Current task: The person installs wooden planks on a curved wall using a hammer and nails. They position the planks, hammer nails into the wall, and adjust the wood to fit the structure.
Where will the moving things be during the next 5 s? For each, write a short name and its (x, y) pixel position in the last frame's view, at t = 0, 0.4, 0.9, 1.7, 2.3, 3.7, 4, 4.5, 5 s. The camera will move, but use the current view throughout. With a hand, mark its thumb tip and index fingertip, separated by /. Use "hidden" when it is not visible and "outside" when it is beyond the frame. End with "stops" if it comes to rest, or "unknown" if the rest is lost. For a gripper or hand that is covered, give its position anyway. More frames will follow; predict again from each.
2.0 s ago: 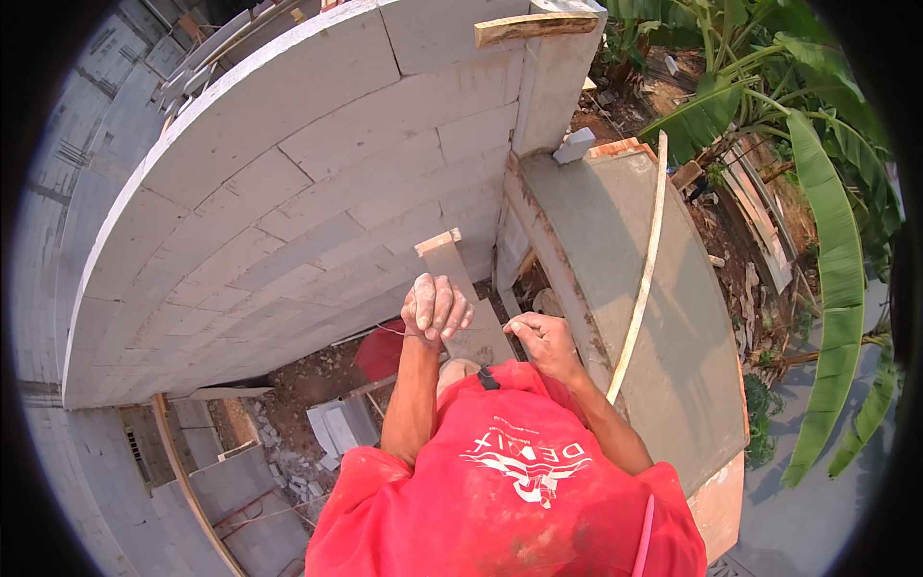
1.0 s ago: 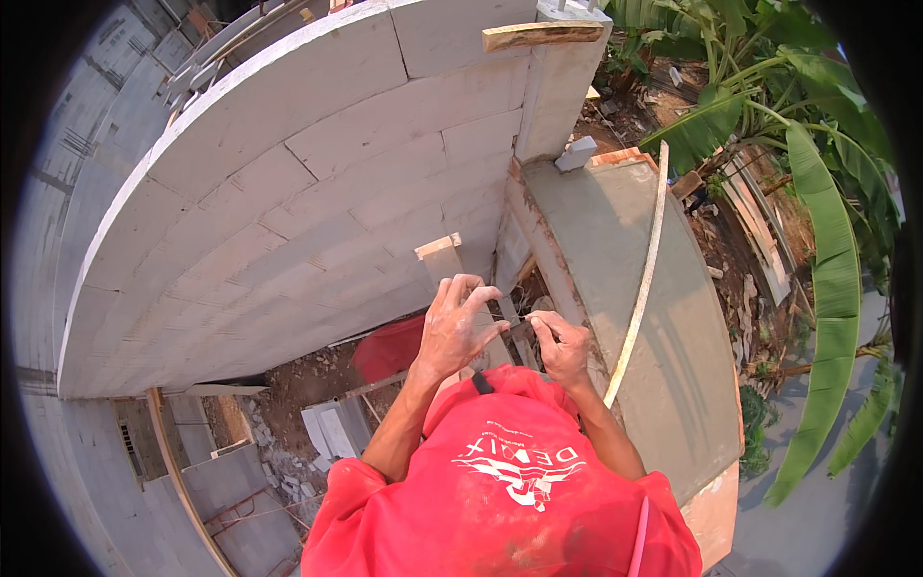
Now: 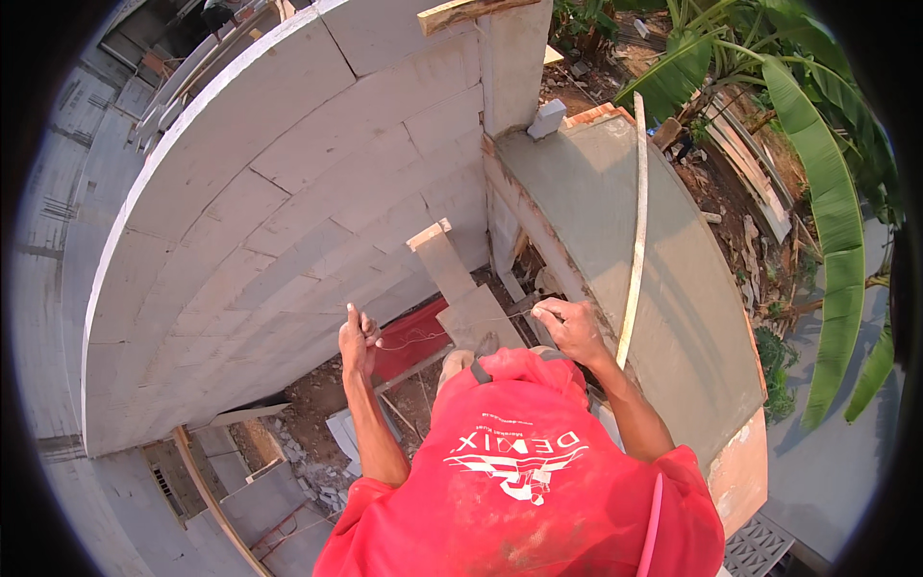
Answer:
thin metal tie wire: (444, 333) (474, 325) (485, 326) (537, 387) (554, 407) (551, 402) stops
metal pincers with orange-black grips: hidden hidden (539, 444) (539, 444) (534, 442) (551, 425) (546, 417) (542, 410) (535, 405)
left hand: (347, 307)/(367, 323) (418, 323)/(401, 329) (488, 322)/(463, 317) (516, 368)/(509, 362) (558, 393)/(554, 392) stops
right hand: (539, 309)/(536, 306) (541, 327)/(535, 329) (569, 414)/(561, 417) (532, 466)/(526, 467) (524, 433)/(528, 441) (535, 436)/(542, 433) (532, 431)/(537, 424) (532, 417)/(538, 419) (524, 412)/(525, 414)

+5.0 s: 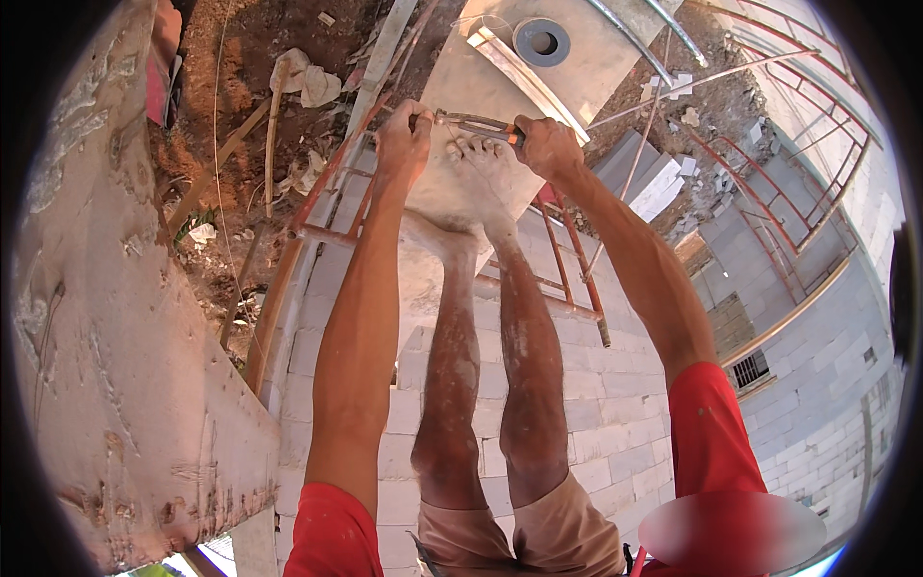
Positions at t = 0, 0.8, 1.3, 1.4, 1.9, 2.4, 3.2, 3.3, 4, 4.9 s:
thin metal tie wire: (436, 120) (458, 146) (493, 158) (486, 154) (423, 140) (434, 122) (414, 161) (413, 164) (461, 377) outside
metal pincers with orange-black grips: (486, 125) (511, 155) (520, 126) (511, 131) (588, 47) (584, 49) (584, 49) (584, 49) (584, 49) hidden
left hand: (428, 113)/(426, 116) (453, 146)/(450, 153) (494, 177)/(485, 173) (501, 158)/(496, 166) (384, 63)/(429, 83) (344, 47)/(386, 39) (273, 196)/(299, 183) (276, 203)/(302, 192) (379, 374)/(424, 367) outside
right hand: (519, 146)/(522, 132) (547, 170)/(547, 160) (535, 144)/(556, 146) (529, 149)/(547, 149) (582, 68)/(602, 58) (452, 159)/(461, 140) (515, 151)/(511, 119) (513, 156)/(509, 123) (511, 394)/(494, 365) outside

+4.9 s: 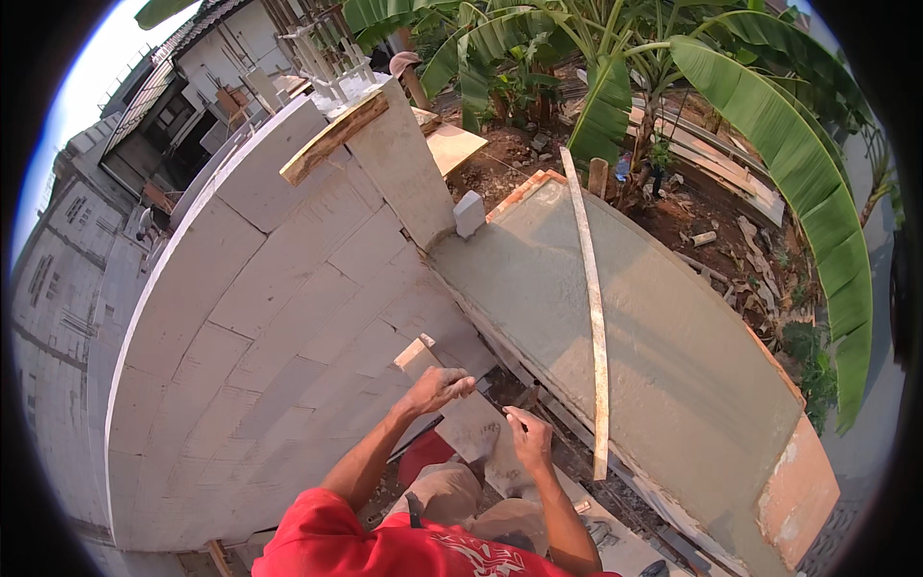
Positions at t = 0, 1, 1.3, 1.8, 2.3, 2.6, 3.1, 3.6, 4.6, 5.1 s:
thin metal tie wire: (490, 402) (331, 159) (351, 144) (358, 130) (362, 127) (360, 124) (359, 108) (363, 109) hidden hidden
left hand: (468, 374)/(461, 385) (296, 157)/(297, 149) (335, 130)/(334, 130) (340, 115)/(340, 117) (346, 107)/(345, 107) (343, 108)/(346, 105) (346, 110)/(345, 113) (347, 113)/(346, 114) (355, 130)/(357, 119) (355, 128)/(359, 122)
right hand: (510, 413)/(510, 405) (354, 163)/(353, 159) (368, 155)/(366, 154) (376, 143)/(382, 143) (374, 148)/(373, 144) (376, 147)/(377, 146) (379, 148)/(381, 153) (380, 148)/(382, 153) (390, 145)/(401, 148) (397, 127)/(411, 127)

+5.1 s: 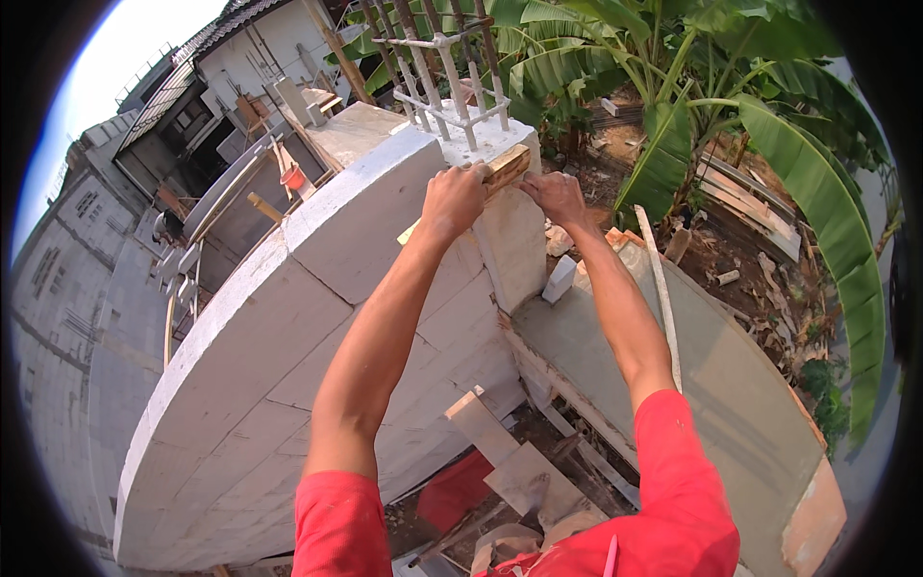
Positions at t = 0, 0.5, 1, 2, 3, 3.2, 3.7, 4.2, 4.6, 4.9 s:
left hand: (481, 184)/(483, 177) (486, 185)/(481, 159) (603, 465)/(605, 432) (483, 428)/(470, 438) unknown
right hand: (518, 187)/(530, 187) (619, 421)/(623, 411) (610, 574)/(609, 575) outside outside outside/(598, 576) (577, 575)/(596, 564) (575, 556)/(586, 546) (572, 558)/(586, 551) (587, 566)/(597, 558)

